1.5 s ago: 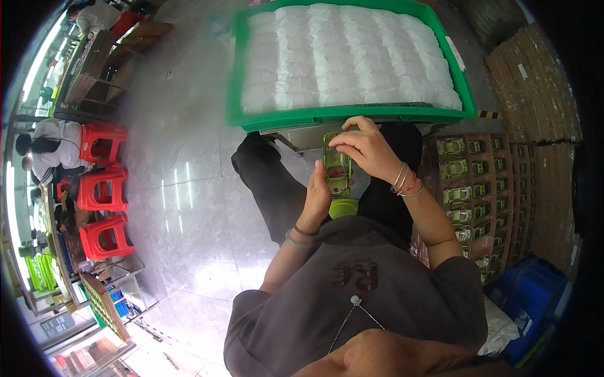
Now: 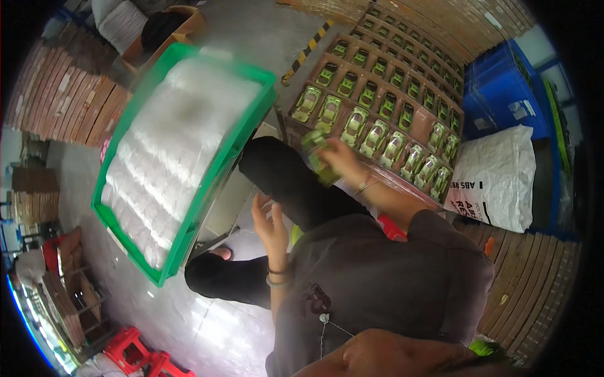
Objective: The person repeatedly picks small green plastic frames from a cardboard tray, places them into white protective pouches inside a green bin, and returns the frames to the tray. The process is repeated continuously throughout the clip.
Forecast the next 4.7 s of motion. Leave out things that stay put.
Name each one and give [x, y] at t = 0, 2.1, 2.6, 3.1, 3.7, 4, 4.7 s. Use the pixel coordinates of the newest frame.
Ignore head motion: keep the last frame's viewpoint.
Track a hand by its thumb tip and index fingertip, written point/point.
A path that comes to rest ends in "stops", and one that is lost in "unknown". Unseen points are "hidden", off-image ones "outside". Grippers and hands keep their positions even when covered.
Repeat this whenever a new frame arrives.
green toy car shell: [321, 157] hidden hidden [411, 141] stops
green toy car shell: [407, 117] [216, 225] [237, 218] [237, 230] [236, 231] [245, 238] [245, 229]
clear plastic window insert: hidden hidden [210, 234] [216, 248] hidden hidden hidden
left hand: [271, 204]/[264, 196] [231, 251]/[225, 243] [218, 259]/[221, 235] [218, 261]/[220, 238] [225, 250]/[225, 235] [237, 237]/[234, 229] [239, 228]/[237, 219]
right hand: [321, 152]/[322, 147] [123, 162]/[122, 159] [204, 225]/[197, 223] [215, 239]/[205, 240] [224, 231]/[212, 230] [240, 238]/[226, 240] [241, 223]/[243, 217]

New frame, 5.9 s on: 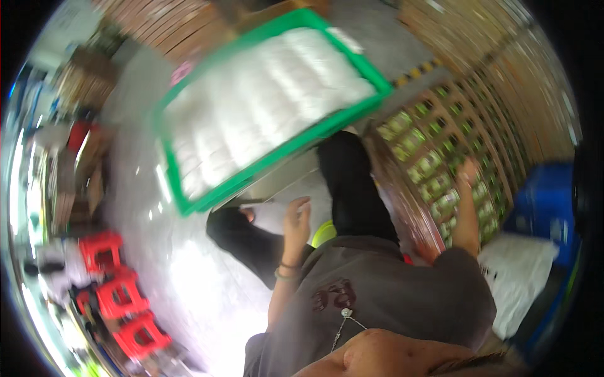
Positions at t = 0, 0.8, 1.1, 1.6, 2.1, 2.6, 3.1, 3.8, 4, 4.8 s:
green toy car shell: [459, 162] [256, 236] [244, 242] [248, 223] [256, 227] [266, 224] [269, 219] [307, 191] [386, 166] [418, 171]
clear plastic window insert: hidden hidden hidden [251, 192] [270, 208] hidden hidden hidden hidden hidden
left hand: [307, 207]/[307, 200] [276, 231]/[279, 218] [266, 232]/[269, 221] [262, 214]/[274, 203] [262, 214]/[283, 203] [266, 212]/[287, 203] [281, 203]/[286, 206] [305, 191]/[305, 190] [317, 199]/[312, 188] [299, 207]/[299, 202]
right hand: [460, 163]/[465, 159] [178, 154]/[175, 146] [185, 137]/[182, 126] [254, 179]/[247, 176] [278, 200]/[270, 196] [280, 194]/[274, 192] [283, 201]/[274, 194] [309, 185]/[313, 183] [383, 161]/[385, 156] [446, 140]/[455, 136]

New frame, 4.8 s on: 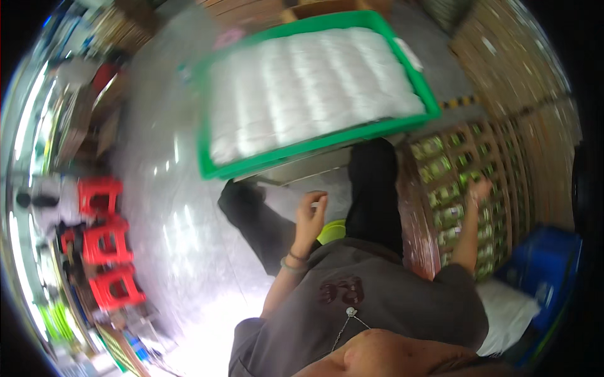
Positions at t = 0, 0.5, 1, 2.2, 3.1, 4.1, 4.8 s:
green toy car shell: [448, 194] [474, 202] stops
green toy car shell: [470, 178] [324, 229] [259, 219] [302, 196] [293, 200] [323, 187] [470, 178]
clear plastic window insert: hidden hidden [228, 155] [306, 177] [300, 188] hidden hidden
left hand: [324, 199]/[324, 195] [328, 217]/[324, 188] [274, 216]/[280, 211] [287, 189]/[315, 185] [283, 191]/[307, 184] [316, 183]/[317, 188] [320, 196]/[322, 191]
right hand: [470, 178]/[480, 176] [333, 216]/[320, 207] [237, 154]/[235, 148] [316, 166]/[311, 161] [309, 181]/[301, 172] [321, 180]/[328, 180] [467, 180]/[469, 186]

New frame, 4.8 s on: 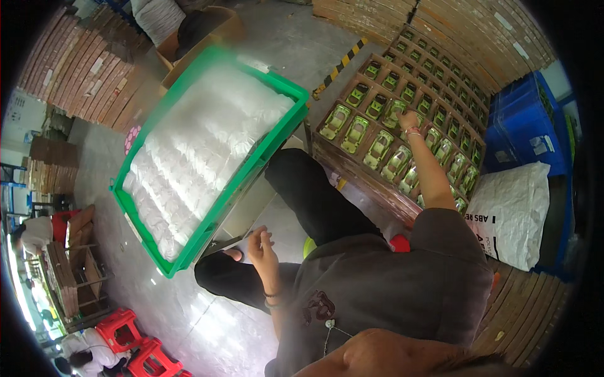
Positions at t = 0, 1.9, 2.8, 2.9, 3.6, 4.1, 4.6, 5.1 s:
green toy car shell: [377, 106] [264, 228] [271, 214] stops
clear plastic window insert: hidden [147, 165] [228, 245] [229, 244] hidden hidden hidden hidden
left hand: [265, 233]/[264, 227] [233, 261]/[235, 250] [227, 252]/[248, 230] [228, 252]/[247, 230] [237, 244]/[245, 232] [238, 235]/[246, 237] [243, 230]/[252, 234] [245, 230]/[254, 232]
right hand: [394, 118]/[400, 120] [147, 176]/[146, 165] [228, 229]/[220, 228] [231, 231]/[221, 230] [242, 229]/[232, 225] [242, 230]/[244, 226] [240, 224]/[230, 218] [248, 225]/[238, 221]

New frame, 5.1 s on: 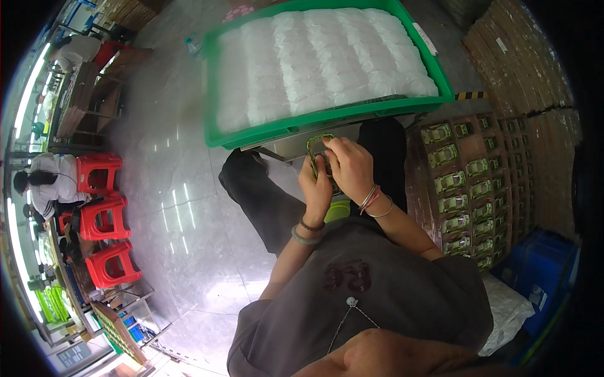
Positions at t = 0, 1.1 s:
green toy car shell: [324, 160] [423, 160]
left hand: [319, 155]/[323, 163] [398, 173]/[393, 148]
right hand: [330, 152]/[327, 142] [425, 159]/[427, 157]

